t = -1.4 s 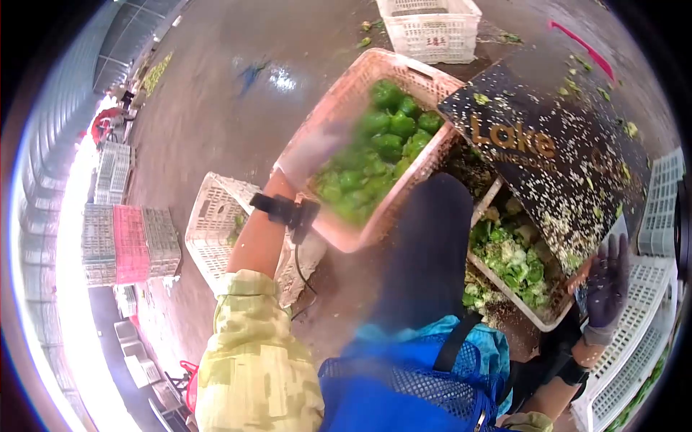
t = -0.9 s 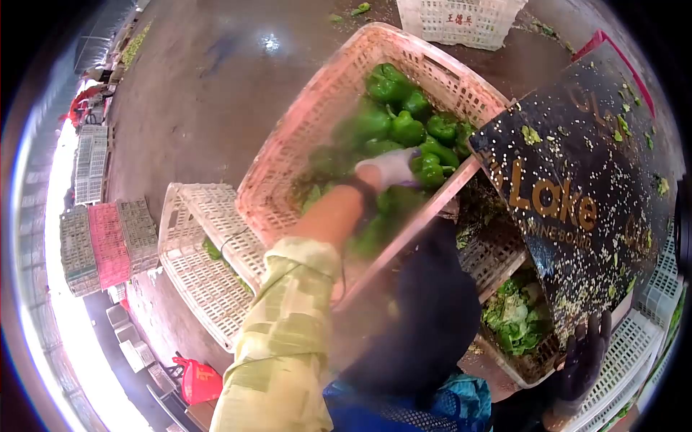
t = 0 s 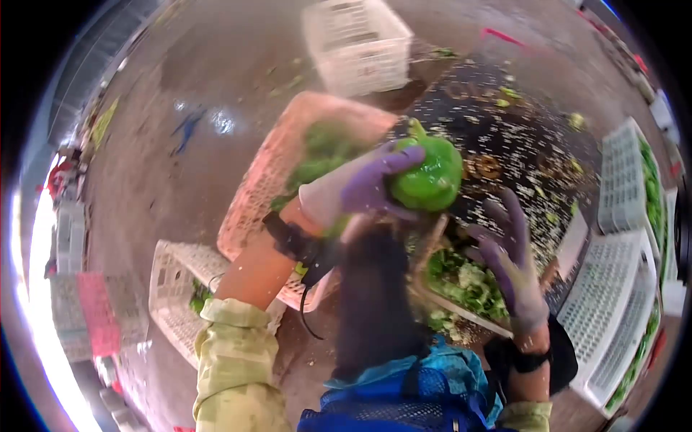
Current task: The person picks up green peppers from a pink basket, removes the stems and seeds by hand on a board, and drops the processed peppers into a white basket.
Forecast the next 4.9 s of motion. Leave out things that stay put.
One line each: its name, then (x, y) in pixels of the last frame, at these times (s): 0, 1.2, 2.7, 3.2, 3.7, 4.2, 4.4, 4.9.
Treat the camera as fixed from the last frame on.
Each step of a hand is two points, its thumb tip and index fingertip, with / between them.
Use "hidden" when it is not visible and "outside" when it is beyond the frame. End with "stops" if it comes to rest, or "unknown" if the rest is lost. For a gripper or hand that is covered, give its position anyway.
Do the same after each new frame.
green bell pepper: (426, 173) (524, 281) (525, 289) (536, 298) (506, 313) (474, 259) (495, 276) (591, 315)
left hand: (417, 152)/(435, 154) (535, 284)/(534, 264) (531, 320)/(547, 282) (543, 344)/(568, 286) (537, 312)/(543, 290) (479, 240)/(505, 240) (502, 250)/(533, 258) (511, 252)/(527, 254)
right hand: (493, 242)/(507, 197) (535, 313)/(554, 300) (591, 339)/(596, 309) (564, 333)/(556, 305) (516, 347)/(525, 317) (539, 320)/(562, 300) (537, 339)/(564, 312) (574, 345)/(568, 295)

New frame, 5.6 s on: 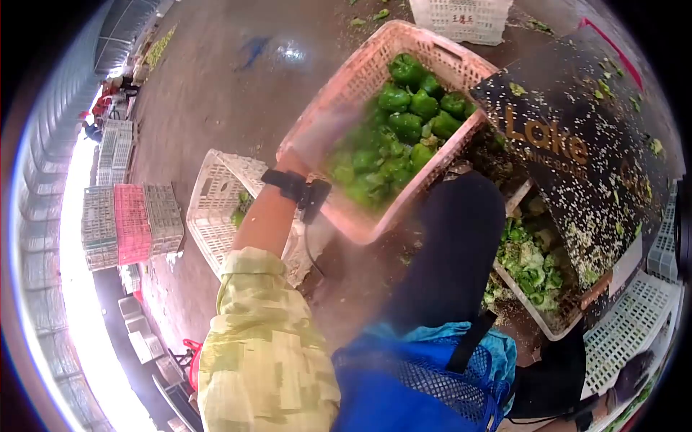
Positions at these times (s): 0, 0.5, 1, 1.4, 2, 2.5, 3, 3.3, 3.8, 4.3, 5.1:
broken green bell pepper: hidden (364, 166) (361, 160) (555, 121) (592, 273) (573, 281) (579, 297) (585, 287) (575, 311) (576, 307) (584, 301)
left hand: (365, 123)/(368, 110) (373, 193)/(376, 173) (361, 140)/(368, 130) (568, 106)/(579, 109) (603, 276)/(610, 254) (591, 291)/(604, 269) (608, 308)/(618, 286) (605, 284)/(616, 259) (609, 303)/(614, 299) (595, 276)/(611, 282) (586, 308)/(596, 287)
right hand: (638, 327)/(640, 300) (631, 269)/(631, 249) (629, 273)/(630, 252) (605, 271)/(619, 227) (618, 310)/(627, 287) (620, 301)/(621, 298) (606, 322)/(619, 289) (615, 313)/(629, 299) (604, 309)/(614, 291) (617, 303)/(617, 294) unknown

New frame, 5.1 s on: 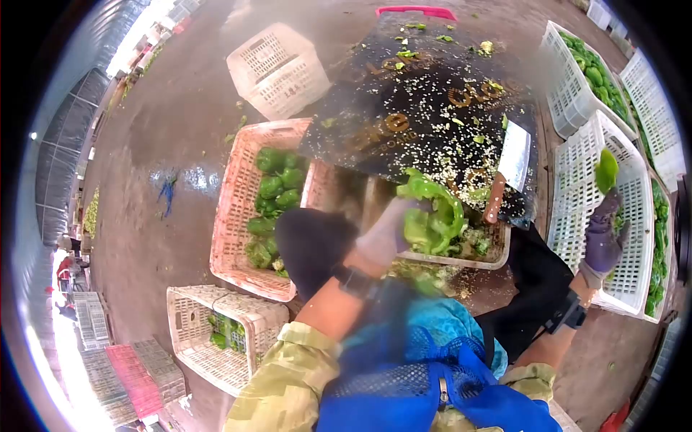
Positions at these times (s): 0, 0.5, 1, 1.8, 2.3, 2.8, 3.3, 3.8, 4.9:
broken green bell pepper: (432, 214) (445, 204) (403, 204) (421, 205) (522, 206) (654, 234) hidden hidden hidden
left hand: (433, 216)/(442, 195) (429, 210)/(436, 201) (417, 202)/(423, 170) (410, 160)/(449, 167) (512, 158)/(536, 183) (534, 128)/(541, 133) (429, 172)/(442, 145) (429, 163)/(439, 142) (214, 205)/(217, 203)
right hand: (620, 221)/(609, 194) (462, 200)/(467, 184) (502, 192)/(508, 161) (598, 207)/(582, 184) (524, 215)/(537, 171) (636, 193)/(631, 180) (538, 173)/(538, 172) (505, 190)/(506, 188) (472, 136)/(465, 125)

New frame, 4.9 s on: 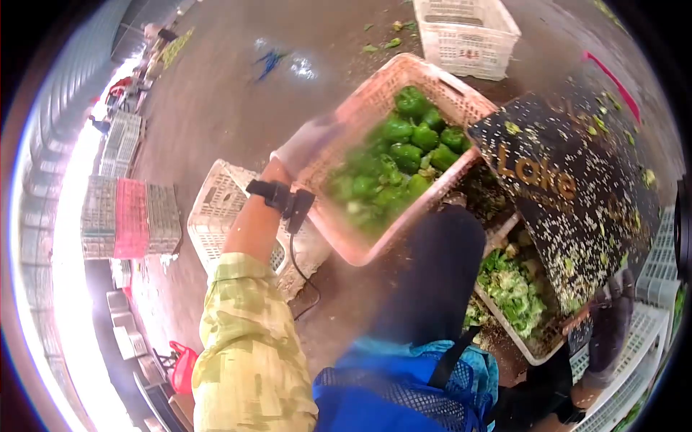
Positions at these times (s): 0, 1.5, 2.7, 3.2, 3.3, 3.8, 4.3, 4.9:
green bell pepper: hidden (587, 221) (584, 233) (580, 238) (576, 243) (573, 248) (595, 193) (597, 183)
cleaver with wooden handle: (605, 289) (605, 289) (611, 287) (612, 255) (601, 262) (590, 245) (609, 224) (592, 241)
left hand: (352, 125)/(350, 121) (570, 179)/(578, 184) (604, 251)/(597, 220) (590, 264)/(596, 215) (584, 271)/(590, 220) (581, 268)/(587, 222) (588, 205)/(587, 178) (421, 101)/(413, 86)
right hand: (626, 301)/(626, 277) (580, 214)/(598, 196) (587, 317)/(605, 305) (606, 323)/(616, 310) (599, 327)/(609, 313) (589, 291)/(596, 286) (599, 278)/(604, 268) (577, 277)/(582, 269)

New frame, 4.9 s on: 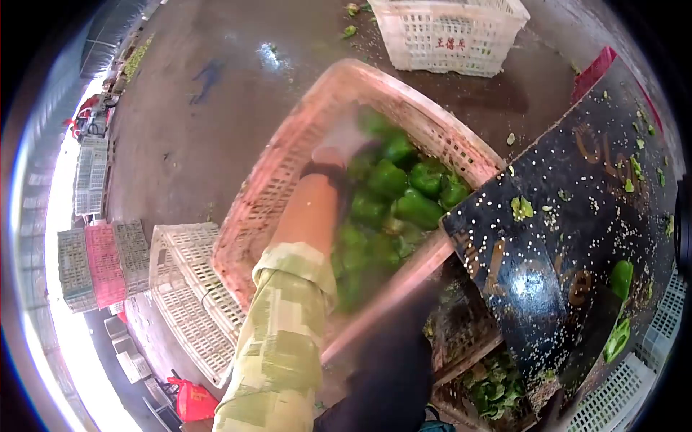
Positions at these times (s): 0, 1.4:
left hand: (374, 136)/(361, 110) (366, 212)/(358, 156)

